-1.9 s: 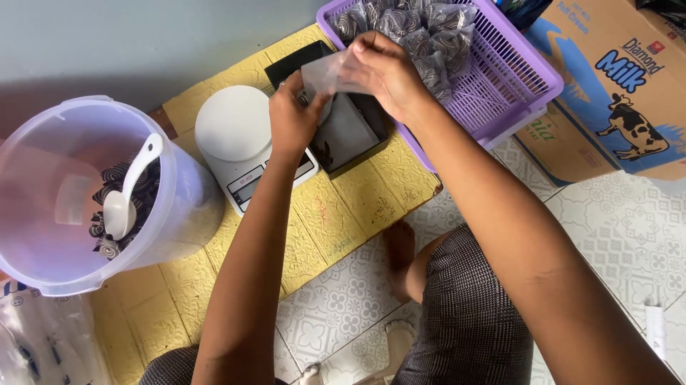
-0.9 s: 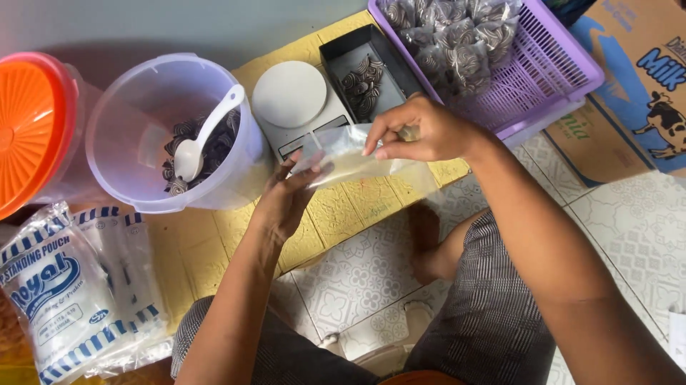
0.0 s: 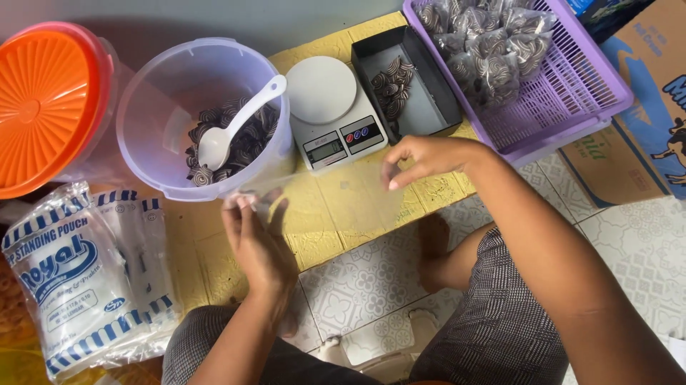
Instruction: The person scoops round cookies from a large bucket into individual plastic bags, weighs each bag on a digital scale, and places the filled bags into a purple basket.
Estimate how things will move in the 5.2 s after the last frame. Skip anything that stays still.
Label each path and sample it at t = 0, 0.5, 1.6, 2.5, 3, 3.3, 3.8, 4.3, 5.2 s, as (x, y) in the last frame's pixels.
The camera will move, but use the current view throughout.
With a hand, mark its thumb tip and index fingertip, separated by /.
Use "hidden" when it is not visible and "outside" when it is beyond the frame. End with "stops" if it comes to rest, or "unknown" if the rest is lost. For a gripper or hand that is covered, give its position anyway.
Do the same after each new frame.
small clear plastic bag: (327, 198) (363, 173) (328, 188) (338, 181) (320, 175) (318, 171) (327, 167) (325, 176) (336, 198)
left hand: (239, 201)/(244, 193) (347, 206)/(327, 194) (313, 185)/(320, 187) (307, 173)/(332, 177) (283, 179)/(304, 185) (297, 183)/(314, 183) (310, 183)/(331, 172) (346, 201)/(349, 205) (348, 221)/(330, 194)
right hand: (392, 191)/(385, 189) (384, 162)/(387, 154) (350, 187)/(352, 185) (361, 143)/(359, 170) (348, 165)/(339, 154) (361, 178)/(351, 177) (360, 187)/(338, 182) (346, 163)/(322, 189) (347, 216)/(342, 211)

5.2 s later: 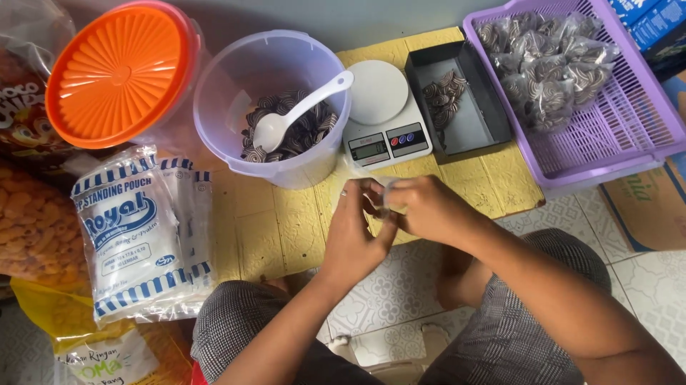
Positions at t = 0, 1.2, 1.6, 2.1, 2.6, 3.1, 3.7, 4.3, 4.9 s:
small clear plastic bag: (382, 196) (297, 230) (293, 220) (288, 215) (292, 206) (313, 198) (321, 202) (333, 200) (326, 202)
white plastic scoop: (296, 112) (288, 95) (301, 121) (304, 122) (304, 104) (321, 92) (356, 143) (363, 142) (324, 75)
left hand: (393, 219)/(379, 190) (278, 228)/(290, 206) (272, 221)/(285, 208) (266, 211)/(273, 198) (257, 207)/(279, 198) (284, 200)/(299, 183) (297, 199)/(307, 174) (312, 196)/(320, 170) (305, 206)/(323, 181)
right hand: (387, 216)/(383, 210) (308, 77)/(291, 85) (322, 95)/(297, 113) (322, 91)/(306, 114) (311, 85)/(312, 98) (347, 77)/(335, 77) (389, 113)/(372, 130) (398, 111)/(389, 133) (356, 59)/(358, 62)

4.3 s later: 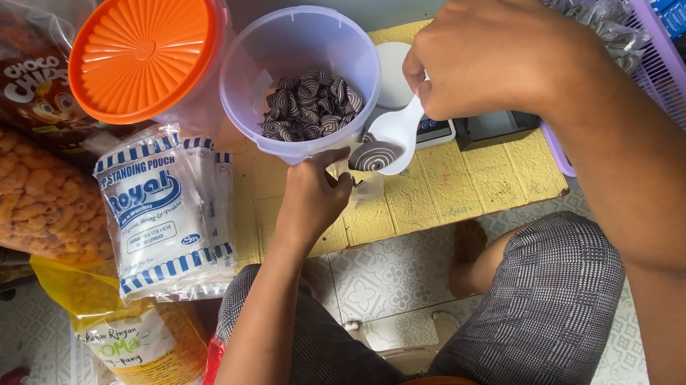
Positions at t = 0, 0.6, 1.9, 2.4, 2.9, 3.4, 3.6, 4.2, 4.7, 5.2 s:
small clear plastic bag: (363, 183) (356, 184) (329, 191) (327, 182) (358, 185) (359, 183) (355, 183) (352, 191) (340, 192) (331, 195)
white plastic scoop: (405, 121) (361, 51) (330, 99) (351, 68) (407, 112) (395, 111) (382, 120) (340, 65) (308, 66) (312, 95)
left hand: (343, 178)/(350, 152) (336, 188)/(353, 163) (303, 194)/(331, 170) (301, 187)/(325, 161) (338, 180)/(354, 152) (339, 181)/(355, 150) (337, 176)/(348, 155) (329, 192)/(354, 165) (314, 195)/(339, 169) (302, 199)/(333, 173)
right hand: (450, 87)/(434, 112) (400, 33)/(400, 38) (351, 68)/(341, 87) (389, 39)/(369, 45) (459, 72)/(429, 97) (445, 82)/(417, 96) (438, 80)/(425, 105) (382, 50)/(359, 48) (324, 45)/(325, 61) (330, 71)/(321, 85)

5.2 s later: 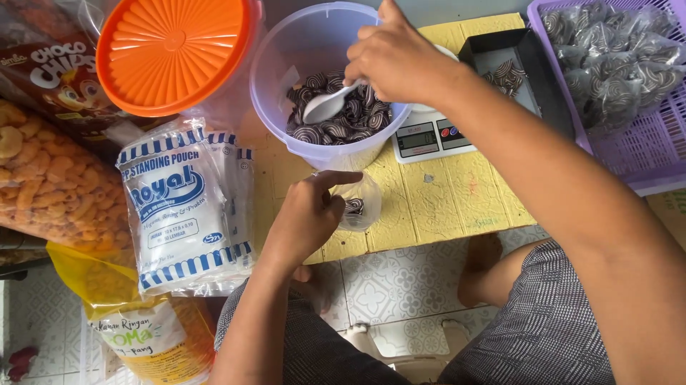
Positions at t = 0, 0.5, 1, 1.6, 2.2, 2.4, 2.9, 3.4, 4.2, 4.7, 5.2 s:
small clear plastic bag: (358, 202) (360, 204) (367, 194) (389, 184) (407, 187) (405, 188) (397, 182) (389, 178) (380, 179) (395, 181) (391, 195)
white plastic scoop: (341, 96) (373, 110) (373, 84) (425, 83) (439, 116) (431, 122) (427, 124) (413, 117) (378, 109) stops
left hand: (329, 206)/(361, 179) (333, 206)/(363, 183) (346, 194)/(369, 169) (377, 180)/(387, 150) (396, 176)/(379, 169) (397, 177)/(398, 161) (390, 177)/(389, 156) (382, 176)/(375, 149) (375, 188)/(379, 152) (360, 182)/(388, 168) (373, 182)/(392, 173)
right hand: (362, 72)/(351, 86) (403, 82)/(378, 96) (408, 54)/(393, 56) (480, 55)/(462, 54) (516, 99)/(496, 107) (513, 105)/(493, 119) (517, 136)/(496, 139) (491, 139)/(476, 133) (427, 152)/(415, 164) (431, 171)/(431, 181) (421, 168)/(413, 179)

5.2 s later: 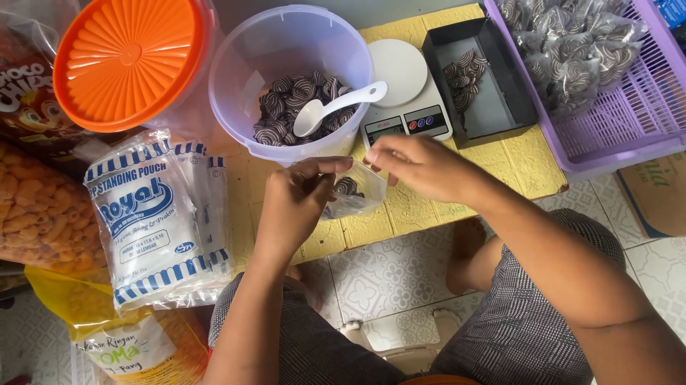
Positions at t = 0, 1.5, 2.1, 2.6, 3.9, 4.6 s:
small clear plastic bag: (353, 189) (373, 185) (356, 179) (364, 190) (340, 181) (333, 183)
white plastic scoop: (333, 105) (333, 105) (333, 105) (333, 105) (333, 105) (317, 85)
left hand: (333, 179)/(350, 168) (374, 177)/(359, 184) (340, 174)/(332, 176) (345, 182)/(336, 178) (308, 180)/(328, 177) (306, 202)/(326, 197)
right hand: (379, 161)/(374, 172) (391, 154)/(374, 159) (369, 196)/(366, 181) (383, 178)/(367, 193) (348, 176)/(351, 171) (343, 65)/(329, 78)

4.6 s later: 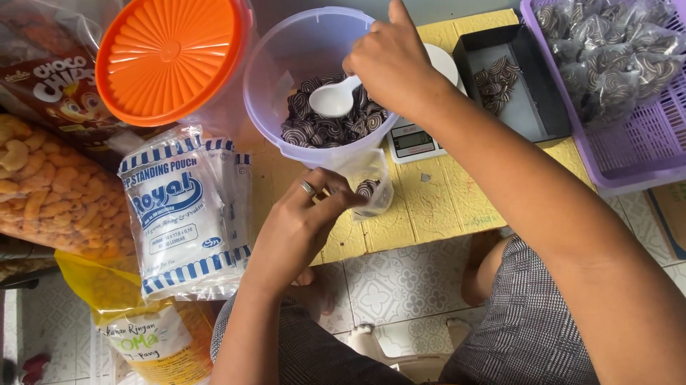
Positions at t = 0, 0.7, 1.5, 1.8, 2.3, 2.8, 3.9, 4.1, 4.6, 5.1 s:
small clear plastic bag: (367, 185) (374, 186) (376, 184) (376, 185) (378, 185) (372, 188) (378, 183) stops
white plastic scoop: (349, 87) (359, 113) (393, 79) (399, 104) (365, 76) (367, 115) (364, 113) (361, 104) (388, 80) (392, 75)
left hand: (338, 203)/(359, 199) (341, 200)/(363, 200) (350, 189)/(353, 187) (351, 185)/(354, 181) (353, 187)/(359, 185) (344, 198)/(354, 199) (352, 193)/(362, 192) (353, 193)/(363, 194) (352, 187)/(362, 185) (355, 185)/(362, 182)
right hand: (377, 67)/(361, 80) (389, 88)/(366, 102) (438, 61)/(420, 55) (450, 86)/(443, 81) (404, 61)/(391, 60) (378, 82)/(374, 104) (395, 83)/(371, 102) (386, 78)/(372, 90) (422, 59)/(407, 59) (432, 58)/(415, 51)

